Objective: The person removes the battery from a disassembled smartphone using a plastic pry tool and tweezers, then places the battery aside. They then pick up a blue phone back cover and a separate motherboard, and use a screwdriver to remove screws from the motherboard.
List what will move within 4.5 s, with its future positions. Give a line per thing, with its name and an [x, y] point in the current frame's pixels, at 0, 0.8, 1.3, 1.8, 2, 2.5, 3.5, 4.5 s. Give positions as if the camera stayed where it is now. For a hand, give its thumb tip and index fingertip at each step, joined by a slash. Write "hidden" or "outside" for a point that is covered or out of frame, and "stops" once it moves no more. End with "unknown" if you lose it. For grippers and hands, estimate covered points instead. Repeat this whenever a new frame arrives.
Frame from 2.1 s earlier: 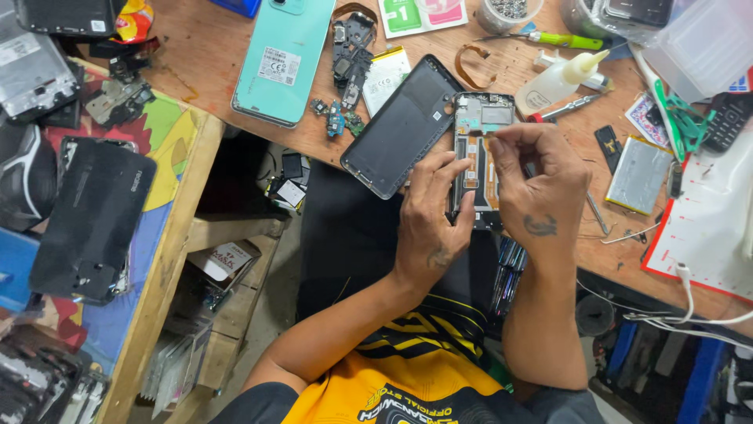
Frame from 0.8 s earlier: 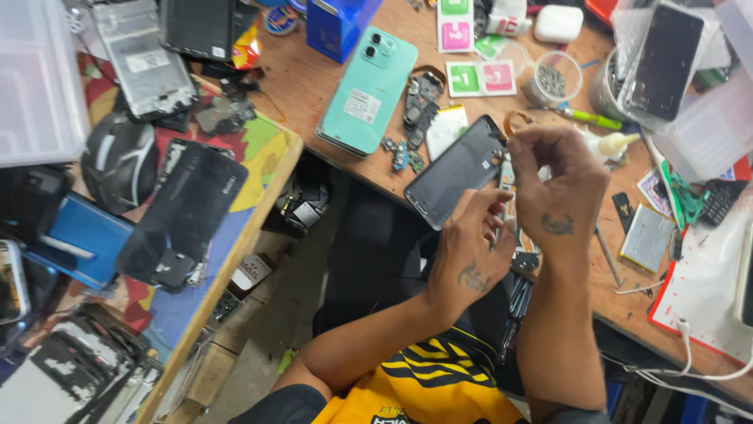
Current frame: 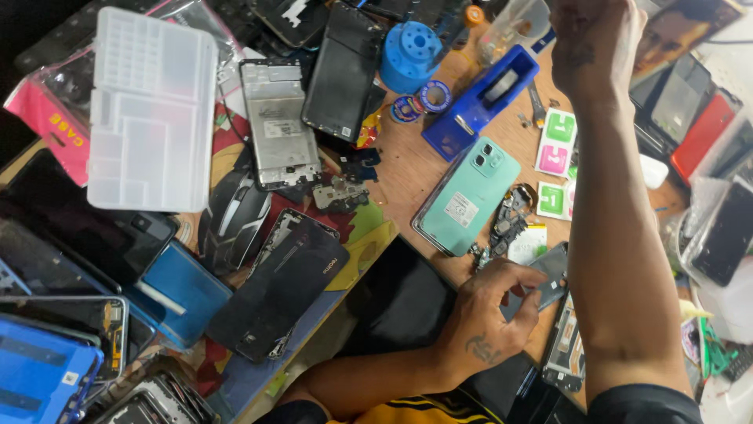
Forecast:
opened phone chassis with orange flex cables: [569, 342] [591, 346] [583, 344] [580, 340] [576, 336] [568, 337] [577, 308] [577, 308]
red-capped precision screwdriver: [661, 326] [661, 326] [661, 326] [661, 326] [661, 326] [661, 326] outside outside
left hand: [538, 296]/[540, 276] [577, 383]/[577, 336] [586, 386]/[583, 332] [575, 371]/[572, 321] [572, 361]/[573, 319] [576, 363]/[578, 319] [572, 417]/[603, 373] [578, 391]/[603, 360]
right hand: [581, 22]/[569, 21] [602, 376]/[621, 361] [608, 377]/[621, 370] [613, 378]/[625, 378] [611, 377]/[625, 374] [664, 384]/[676, 377] [734, 370]/outside [640, 406]/outside

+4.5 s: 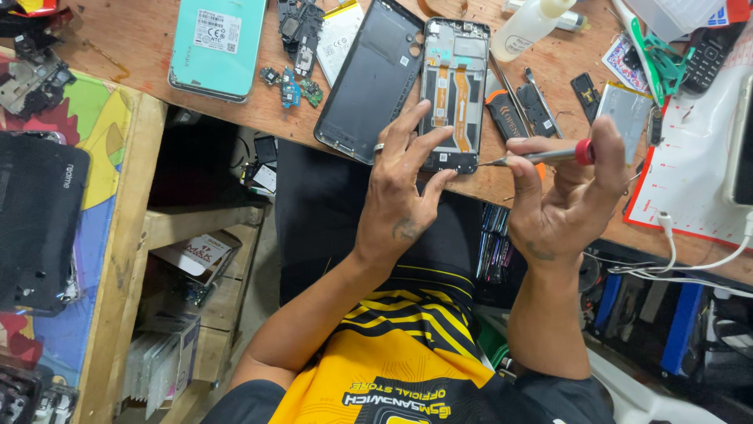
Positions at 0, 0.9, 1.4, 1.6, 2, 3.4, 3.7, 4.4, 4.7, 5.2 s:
black phone back cover: [369, 80] [369, 80] [369, 80] [369, 80] [357, 69] outside outside hidden hidden hidden
red-capped precision screwdriver: [544, 157] [518, 145] [508, 141] [515, 142] [512, 140] outside outside [459, 106] [547, 141] [496, 140]
left hand: [450, 177]/[452, 127] [453, 175]/[454, 146] [457, 170]/[455, 124] [387, 120]/[376, 86] [320, 83]/[323, 42] outside [32, 390]/[7, 379] [408, 152]/[408, 138] [446, 172]/[442, 137] [446, 176]/[437, 144]
right hand: [514, 158]/[604, 131] [492, 145]/[554, 114] [478, 144]/[536, 110] [481, 143]/[545, 109] [479, 133]/[545, 99] outside outside [448, 128]/[439, 120] [537, 133]/[538, 127] [476, 139]/[517, 107]

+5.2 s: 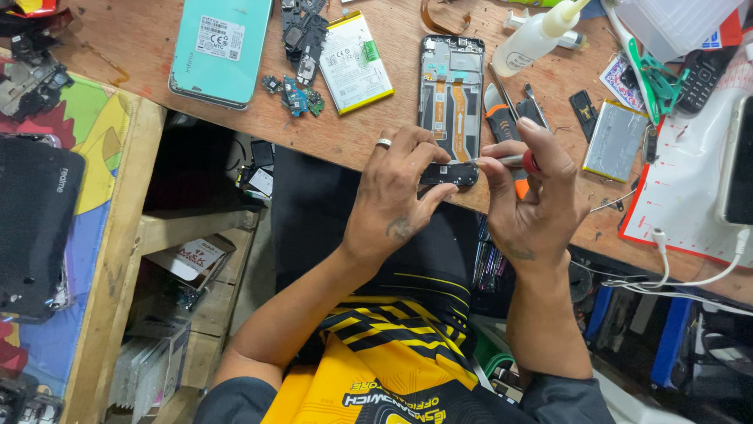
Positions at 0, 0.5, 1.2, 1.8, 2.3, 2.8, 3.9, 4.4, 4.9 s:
red-capped precision screwdriver: [506, 161] [480, 157] [477, 155] [449, 139] [467, 143] [471, 142] [494, 135] [508, 136] [510, 142]
left hand: [453, 192]/[445, 161] [454, 189]/[441, 161] [443, 182]/[439, 158] [451, 166]/[450, 132] [442, 153]/[443, 147] [445, 152]/[445, 147] [448, 163]/[440, 140] [442, 150]/[440, 145] outside
right hand: [485, 158]/[528, 130] [460, 155]/[496, 119] [458, 155]/[491, 123] [447, 140]/[462, 107] [466, 140]/[496, 106] [464, 146]/[491, 114] [489, 135]/[541, 94] [507, 137]/[572, 112] [508, 143]/[567, 120]

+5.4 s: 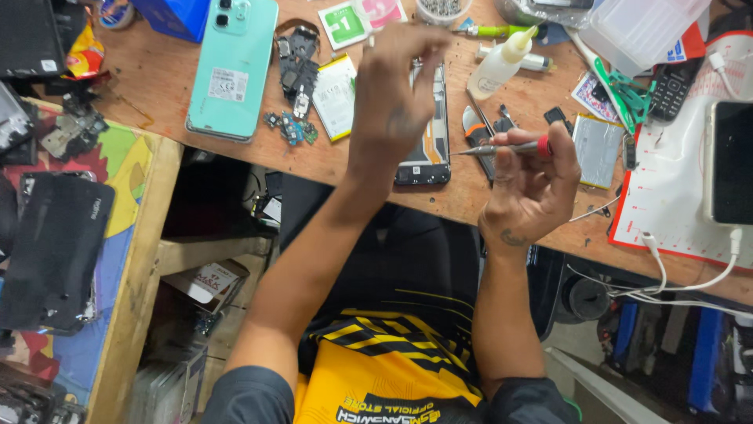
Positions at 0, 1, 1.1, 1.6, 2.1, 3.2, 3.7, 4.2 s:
red-capped precision screwdriver: [506, 148] [471, 156] [469, 156] [465, 155] [464, 161] [471, 163] [475, 155] [486, 158]
left hand: [434, 60]/[444, 42] [443, 187]/[438, 159] [443, 188]/[438, 159] [444, 187]/[437, 160] [443, 189]/[438, 162] [448, 190]/[441, 162] [447, 189]/[440, 162] [446, 181]/[439, 164]
right hand: [499, 152]/[554, 132] [470, 154]/[507, 125] [466, 154]/[500, 127] [453, 156]/[483, 127] [458, 160]/[481, 136] [462, 157]/[496, 135] [467, 160]/[500, 134] [483, 160]/[523, 141]

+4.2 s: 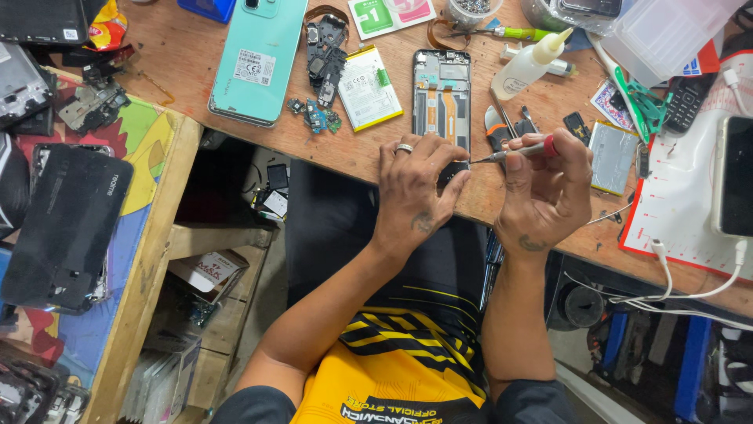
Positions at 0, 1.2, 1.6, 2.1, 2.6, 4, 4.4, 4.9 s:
red-capped precision screwdriver: [513, 153] [528, 163] [517, 171] [505, 165] [488, 164] [492, 167] [493, 167] [508, 159]
left hand: [469, 176]/[463, 159] [462, 11]/[466, 0] [462, 191]/[466, 157] [459, 191]/[462, 165] stops
right hand: [509, 155]/[553, 138] [523, 167]/[578, 148] [516, 175]/[576, 153] [501, 167]/[543, 146] [474, 163]/[503, 144] [479, 170]/[512, 149] [486, 168]/[519, 148] [509, 162]/[548, 142]

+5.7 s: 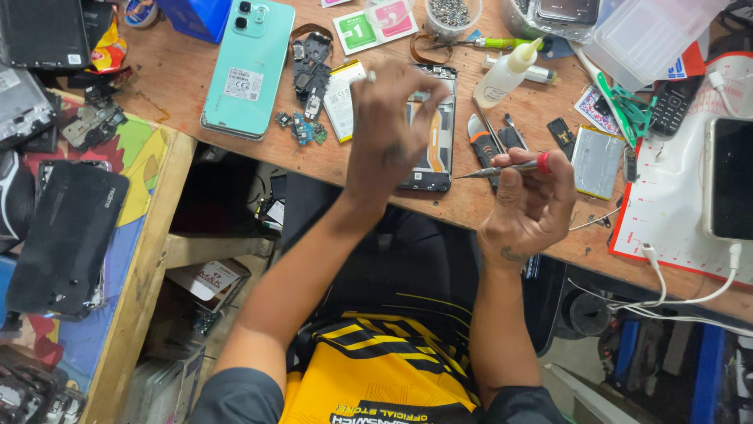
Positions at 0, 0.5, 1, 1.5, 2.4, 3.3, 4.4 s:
red-capped precision screwdriver: [504, 170] [507, 169] [485, 175] [457, 181] [451, 176] [454, 179] [435, 184]
left hand: [441, 97]/[436, 92] outside [433, 204]/[434, 171] [428, 200]/[431, 178] [426, 201]/[428, 178] [419, 199]/[429, 177] [417, 198]/[426, 178]
right hand: [507, 172]/[553, 156] [509, 175]/[560, 152] [488, 171]/[535, 146] [458, 168]/[492, 139] [444, 164]/[479, 136] [437, 180]/[474, 156] [432, 190]/[460, 165]

